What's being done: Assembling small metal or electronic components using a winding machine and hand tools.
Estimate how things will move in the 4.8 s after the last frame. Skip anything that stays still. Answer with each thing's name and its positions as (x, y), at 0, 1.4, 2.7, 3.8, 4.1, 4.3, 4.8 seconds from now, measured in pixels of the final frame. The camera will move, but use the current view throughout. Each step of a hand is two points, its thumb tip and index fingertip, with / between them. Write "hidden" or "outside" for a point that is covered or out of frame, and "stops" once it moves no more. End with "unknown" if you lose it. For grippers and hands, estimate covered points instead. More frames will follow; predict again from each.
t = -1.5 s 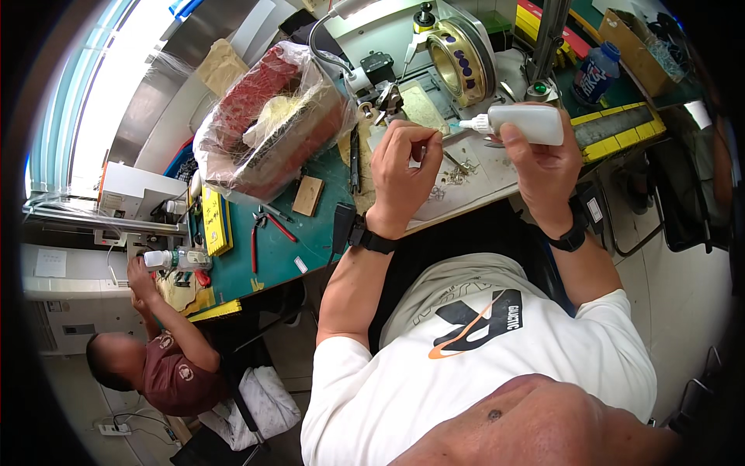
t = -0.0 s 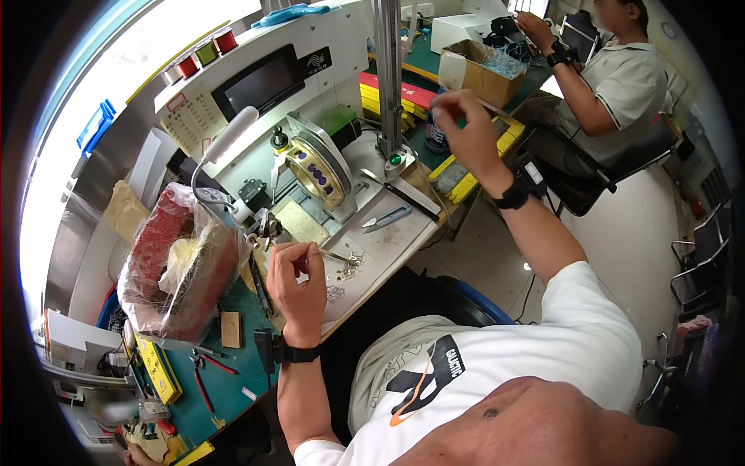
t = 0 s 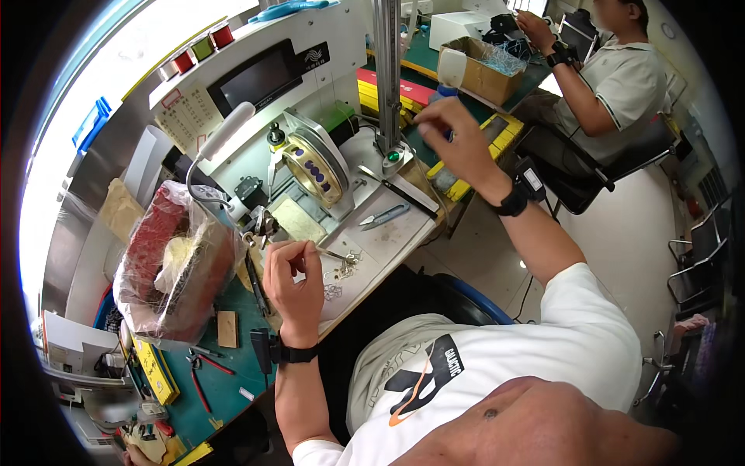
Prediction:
long black-handled knife: (400, 192) (431, 164) (346, 221) (396, 194) stops
small metal component: (314, 245) (310, 239) (312, 234) (304, 232) (267, 232) (296, 223) (364, 227)
left hand: (311, 243)/(306, 247) (309, 240)/(304, 240) (315, 240)/(311, 237) (305, 237)/(300, 235) (270, 235)/(267, 235) (293, 227)/(287, 230) (356, 232)/(350, 230)
right hand: (430, 126)/(432, 115) (460, 140)/(438, 149) (326, 235)/(328, 224) (399, 129)/(398, 128) (425, 107)/(417, 107) (416, 136)/(417, 121) (378, 223)/(377, 210)

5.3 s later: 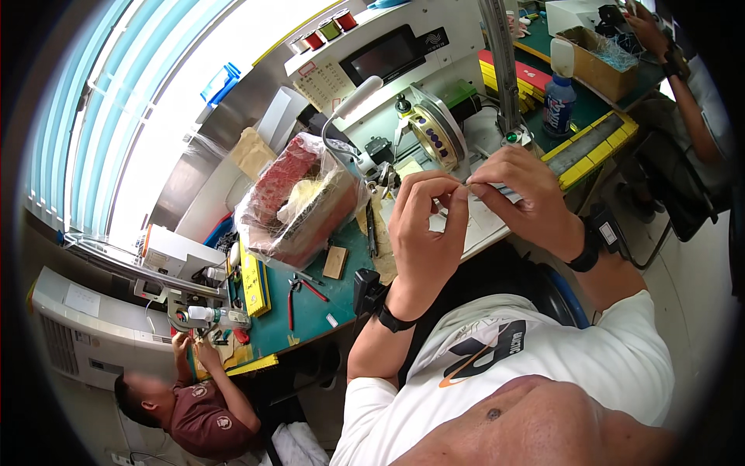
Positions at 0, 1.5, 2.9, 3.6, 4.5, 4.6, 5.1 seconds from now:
small metal component: (466, 184) (451, 163) (447, 194) (447, 211) (452, 227) (451, 229) hidden
left hand: (461, 190)/(454, 187) (441, 163)/(445, 167) (442, 196)/(439, 196) (447, 218)/(443, 212) (446, 226)/(446, 218) (445, 226)/(445, 218) (438, 225)/(439, 219)
right hand: (475, 189)/(476, 181) outside (520, 83)/(515, 85) (535, 154)/(532, 131) (468, 241)/(461, 230) (469, 240)/(462, 229) (481, 225)/(474, 214)

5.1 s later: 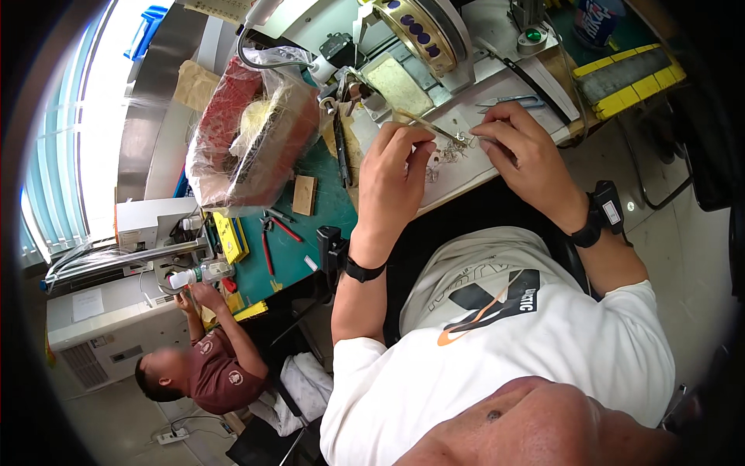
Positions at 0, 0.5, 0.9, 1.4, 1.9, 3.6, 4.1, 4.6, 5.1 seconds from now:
small metal component: hidden (471, 137) (471, 131) (466, 138) (413, 123) (352, 68) (354, 71) (364, 75) (361, 70)
left hand: (429, 145)/(429, 138) (465, 148)/(462, 138) (462, 137)/(461, 130) (457, 133)/(453, 127) (372, 67)/(353, 65) (342, 70)/(337, 72) (324, 98)/(328, 97) (347, 96)/(351, 96) (348, 95)/(367, 104)
right hand: (487, 145)/(478, 131) (491, 146)/(480, 133) (490, 141)/(483, 128) (471, 131)/(473, 129) (418, 125)/(428, 124) (354, 62)/(367, 66) (355, 62)/(370, 65) (367, 65)/(373, 71) (359, 58)/(369, 65)

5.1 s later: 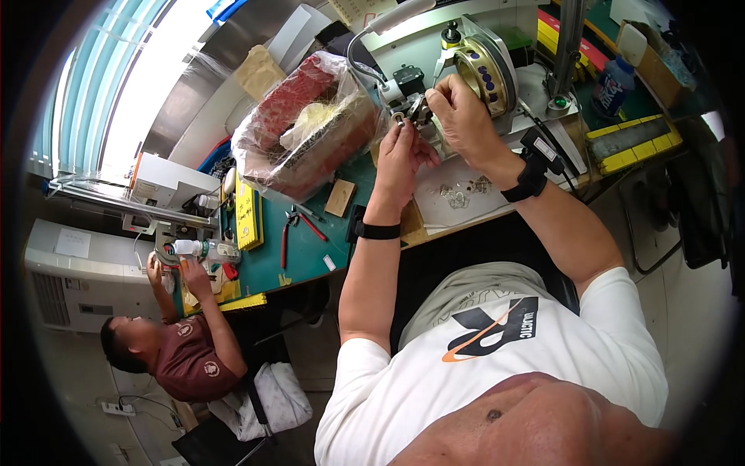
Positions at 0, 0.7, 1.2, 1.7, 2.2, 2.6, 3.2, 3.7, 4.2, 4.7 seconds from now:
left hand: (405, 121)/(418, 132) (406, 123)/(409, 128) (376, 121)/(378, 123) (502, 146)/(506, 139) (473, 133)/(476, 118) (452, 99)/(441, 89) (468, 87)/(465, 81) (383, 92)/(386, 97) (385, 112)/(381, 113) (386, 111)/(388, 97)
right hand: (426, 91)/(430, 99) (435, 108)/(433, 118) (573, 66)/(566, 68) (486, 188)/(482, 181) (519, 129)/(518, 113) (495, 75)/(490, 84) (481, 86)/(472, 84) (526, 87)/(521, 67) (478, 161)/(482, 151) (456, 152)/(457, 146)

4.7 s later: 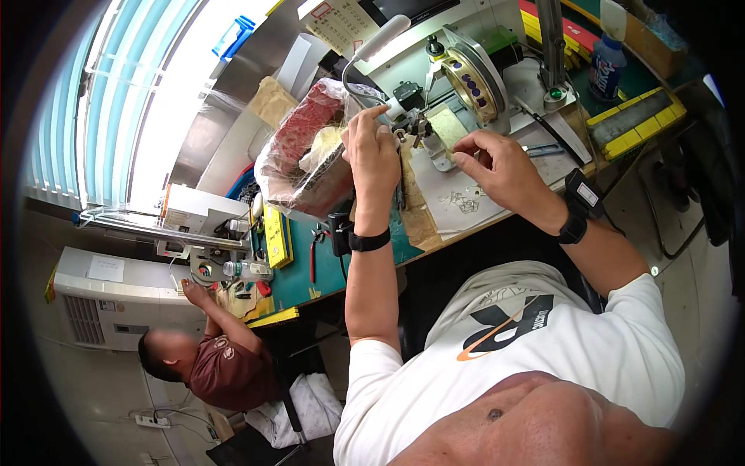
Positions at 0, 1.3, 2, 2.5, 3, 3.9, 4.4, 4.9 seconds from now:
thin wooden stick tool: hidden hidden (459, 155) (472, 152) (471, 137) (472, 160) stops
left hand: (390, 128)/(390, 114) (412, 104)/(417, 99) (418, 117)/(416, 114) (423, 121)/(421, 119) stops
right hand: (457, 159)/(459, 153) (425, 107)/(423, 112) (463, 161)/(470, 150) (485, 164)/(495, 163) (485, 149)/(491, 151) (522, 132)/(523, 118) (560, 115)/(559, 89) (542, 153)/(540, 143)

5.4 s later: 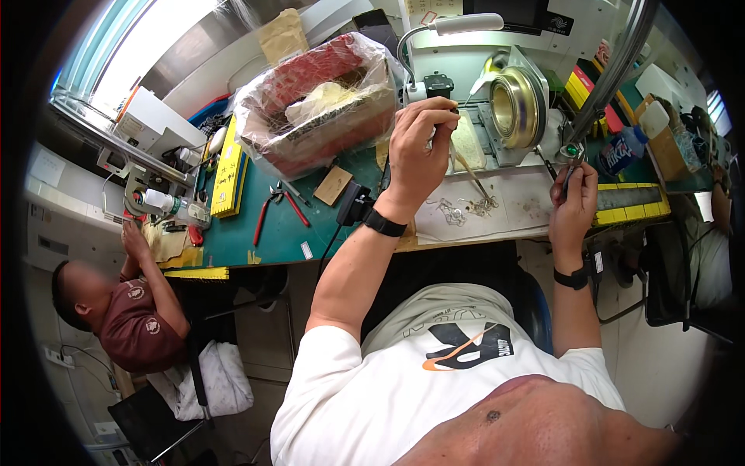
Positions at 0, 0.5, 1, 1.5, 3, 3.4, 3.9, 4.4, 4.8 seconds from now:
blue-gray thread snips: (567, 178) (557, 180) (557, 177) (557, 180) (553, 177) (565, 162) (491, 168) (469, 143) (464, 130)
left hand: (451, 120)/(457, 117) (451, 123)/(457, 118) (451, 122)/(458, 118) (451, 123)/(458, 119) (445, 121)/(450, 118) (443, 107)/(446, 107) (438, 111)/(441, 107) (444, 113)/(445, 115) (444, 115)/(446, 116)
right hand: (575, 169)/(566, 165) (564, 162)/(554, 162) (565, 161)/(556, 162) (566, 162)/(556, 162) (560, 163)/(549, 163) (555, 167)/(542, 159) (501, 163)/(473, 183) (474, 133)/(457, 152) (469, 124)/(460, 143)

